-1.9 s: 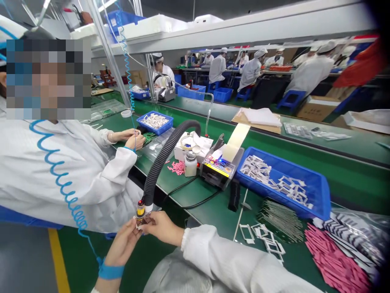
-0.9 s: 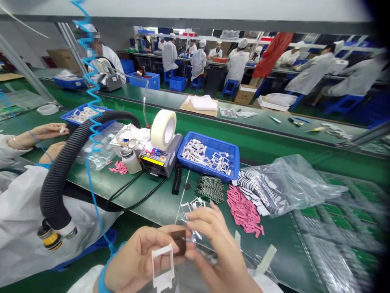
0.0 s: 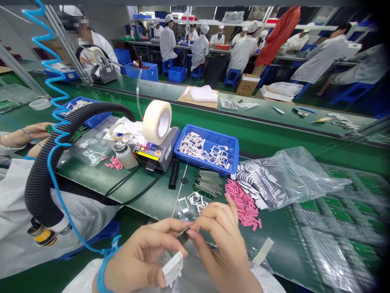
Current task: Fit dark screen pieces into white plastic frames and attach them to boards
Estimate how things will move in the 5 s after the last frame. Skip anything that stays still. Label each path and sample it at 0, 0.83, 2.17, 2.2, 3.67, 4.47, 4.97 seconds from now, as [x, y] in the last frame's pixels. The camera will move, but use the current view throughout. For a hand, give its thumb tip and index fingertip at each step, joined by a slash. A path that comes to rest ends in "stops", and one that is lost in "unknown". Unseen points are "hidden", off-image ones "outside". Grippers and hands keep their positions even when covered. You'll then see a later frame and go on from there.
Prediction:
white plastic frame: [172, 269] [166, 258] [148, 254] [147, 258] [169, 264] [156, 242] [153, 242]
dark screen piece: [184, 235] [175, 228] [168, 240] [168, 242] [176, 231] [174, 222] [185, 219]
left hand: [166, 287]/[185, 255] [161, 271]/[178, 244] [161, 239]/[180, 230] [159, 243]/[177, 233] [166, 285]/[183, 252] [150, 227]/[171, 223] [146, 230]/[168, 223]
right hand: [195, 225]/[193, 233] [187, 215]/[183, 223] [174, 257]/[168, 228] [174, 259]/[168, 229] [184, 220]/[184, 228] [191, 232]/[189, 211] [184, 225]/[182, 209]

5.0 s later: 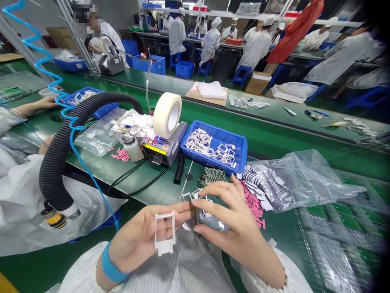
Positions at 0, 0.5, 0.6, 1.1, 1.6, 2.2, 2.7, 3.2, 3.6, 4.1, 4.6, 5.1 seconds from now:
white plastic frame: [165, 233] [182, 204] [181, 204] [182, 202] [181, 212] [177, 210] [193, 237] [185, 230] [172, 234] [180, 232] [183, 229] [185, 235]
dark screen piece: [194, 213] [186, 207] [183, 206] [183, 202] [181, 211] [176, 209] [193, 234] [184, 227] [172, 232] [179, 231] [182, 227] [184, 233]
white backing sheet: hidden hidden hidden hidden hidden [253, 187] [213, 214] [190, 209] [187, 215] stops
left hand: [159, 221]/[179, 216] [182, 211]/[176, 197] [182, 212]/[174, 201] [184, 210]/[172, 204] [175, 204]/[185, 200] [171, 204]/[180, 200] [186, 236]/[202, 227] [181, 227]/[194, 217] [166, 228]/[183, 223] [174, 227]/[189, 220] [179, 223]/[190, 218] [181, 235]/[193, 224]
right hand: [193, 219]/[192, 203] [190, 221]/[199, 213] [186, 216]/[195, 212] [176, 208]/[188, 203] [252, 184]/[252, 183] [254, 184]/[251, 186] [214, 199]/[214, 209] [194, 205]/[188, 200] [187, 205]/[183, 204] [190, 203]/[182, 200] [189, 205]/[185, 208] [193, 205]/[190, 211]

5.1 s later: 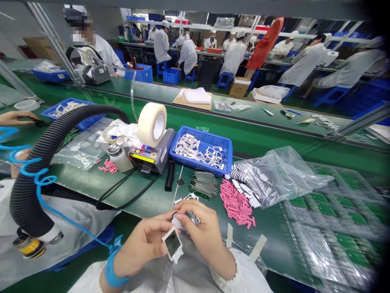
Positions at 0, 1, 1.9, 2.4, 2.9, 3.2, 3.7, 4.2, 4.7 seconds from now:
white plastic frame: [173, 244] [147, 215] [169, 243] [171, 252] [173, 244] [176, 237] [174, 232] [164, 235] [164, 223]
dark screen piece: [172, 243] [147, 215] [170, 242] hidden hidden hidden hidden hidden hidden
white backing sheet: [177, 221] [159, 203] [197, 240] [172, 248] [173, 244] [176, 237] [174, 232] [164, 235] [164, 223]
pink connector strip: hidden hidden hidden hidden hidden [223, 192] [182, 219] [164, 221] [171, 217]
left hand: [168, 245]/[181, 232] [141, 211]/[155, 202] [164, 231]/[183, 237] [171, 228]/[180, 244] [165, 238]/[182, 233] [170, 233]/[184, 224] [170, 223]/[182, 220] [162, 226]/[174, 223] [162, 226]/[167, 202]
right hand: [181, 212]/[178, 218] [181, 221]/[182, 230] [207, 247]/[184, 224] [180, 259]/[176, 251] [222, 193]/[221, 197] [225, 194]/[225, 198] [191, 217]/[186, 224] [164, 220]/[162, 210] [167, 232]/[165, 212]

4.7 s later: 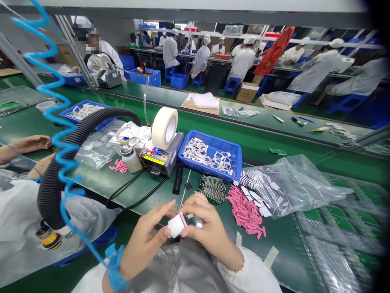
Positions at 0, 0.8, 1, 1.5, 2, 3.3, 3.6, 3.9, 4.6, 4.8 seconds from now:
white plastic frame: [177, 225] [67, 249] [87, 237] [162, 206] [174, 208] [184, 228] [182, 224] [183, 227] [187, 228] [188, 229]
dark screen piece: hidden [67, 248] [87, 236] [162, 206] [174, 208] hidden hidden hidden hidden hidden
white backing sheet: [176, 225] hidden hidden hidden hidden [184, 228] [182, 224] [183, 227] hidden hidden
pink connector strip: [183, 220] hidden hidden hidden hidden hidden [184, 234] [185, 238] hidden hidden
left hand: [175, 228]/[179, 205] [64, 251]/[68, 240] [86, 241]/[89, 230] [158, 202]/[167, 200] [170, 207]/[178, 200] [179, 224]/[189, 219] [179, 216]/[185, 208] [180, 220]/[188, 211] [175, 222]/[191, 237] [171, 221]/[187, 236]
right hand: [181, 235]/[177, 215] [160, 167]/[161, 172] [158, 166]/[160, 171] [158, 233]/[158, 240] [181, 204]/[180, 211] [190, 232]/[181, 229] [208, 214]/[210, 209] [218, 198]/[220, 201] [201, 240]/[205, 241] [201, 241]/[205, 241]

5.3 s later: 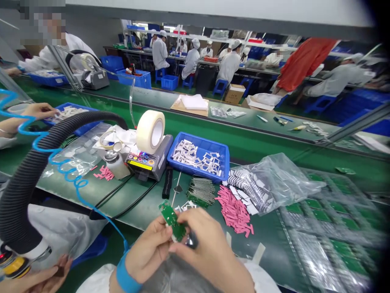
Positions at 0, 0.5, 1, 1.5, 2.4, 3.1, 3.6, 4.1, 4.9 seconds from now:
white plastic frame: [177, 237] [231, 140] hidden hidden hidden hidden hidden hidden hidden
green circuit board: hidden [232, 138] [235, 144] [241, 159] [241, 159] [241, 159] [241, 159] hidden hidden
white plastic frame: hidden hidden hidden [177, 215] [162, 224] [55, 259] [56, 261] [78, 275] [148, 283]
dark screen piece: [177, 189] [177, 189] [177, 189] [177, 189] [177, 189] [163, 198] [56, 255] [118, 247] [166, 243]
left hand: [175, 226]/[179, 215] [164, 209]/[167, 205] [160, 215]/[160, 210] [150, 230]/[153, 227] [161, 222]/[164, 227] [58, 264]/[57, 245] [55, 263]/[53, 261] [67, 275]/[99, 256] outside/[160, 273]
right hand: [170, 241]/[177, 224] [231, 146]/[234, 147] [223, 141]/[225, 142] [193, 190]/[192, 189] [170, 211]/[168, 214] [152, 205]/[148, 201] [57, 244]/[58, 247] [112, 255]/[110, 252] [180, 230]/[176, 237]

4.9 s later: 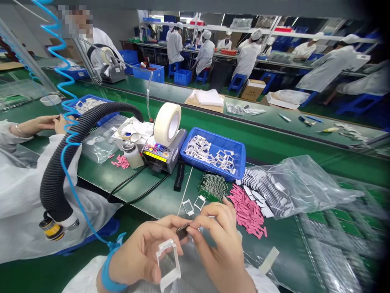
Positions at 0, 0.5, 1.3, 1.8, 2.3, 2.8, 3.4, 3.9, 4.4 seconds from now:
white plastic frame: [169, 264] [169, 258] [172, 238] [161, 255] [171, 268] [177, 266] [169, 231] [177, 240] [193, 257]
dark screen piece: [183, 231] [181, 228] [182, 218] [186, 238] [191, 233] [188, 236] [178, 215] [194, 227] [197, 249]
left hand: [156, 287]/[180, 257] [162, 272]/[183, 252] [169, 236]/[185, 231] [151, 247]/[176, 254] [159, 276]/[184, 258] [171, 285]/[191, 257] [165, 226]/[179, 222] [174, 238]/[188, 238] [190, 231]/[207, 254]
right hand: [196, 221]/[193, 227] [193, 218]/[189, 225] [187, 229]/[187, 211] [186, 265]/[184, 225] [202, 227]/[199, 235] [195, 222]/[195, 230] [198, 221]/[195, 229] [185, 226]/[187, 217] [208, 258]/[195, 240]

